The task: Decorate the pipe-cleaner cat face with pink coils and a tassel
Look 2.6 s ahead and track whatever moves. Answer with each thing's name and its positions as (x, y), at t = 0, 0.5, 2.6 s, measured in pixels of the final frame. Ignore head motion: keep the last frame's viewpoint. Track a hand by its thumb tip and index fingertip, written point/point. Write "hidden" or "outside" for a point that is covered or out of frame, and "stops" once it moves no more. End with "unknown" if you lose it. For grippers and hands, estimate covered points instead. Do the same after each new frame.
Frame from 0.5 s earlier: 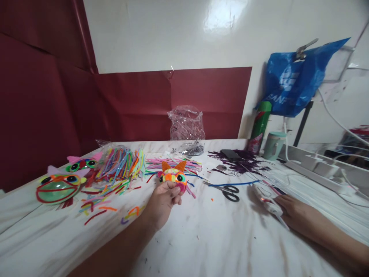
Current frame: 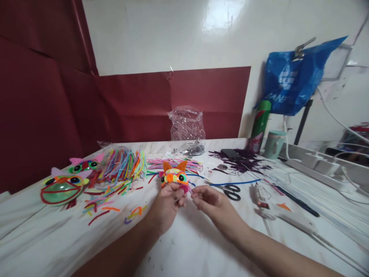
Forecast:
pipe-cleaner cat face with orange ears: (174, 178) (172, 177) (179, 186)
pink pipe-cleaner tassel: (186, 189) (179, 183) hidden
left hand: (186, 190)/(180, 192) (181, 187)/(178, 190) (183, 190)/(166, 173)
right hand: (192, 199)/(192, 196) (179, 186)/(179, 187) (192, 178)/(196, 181)

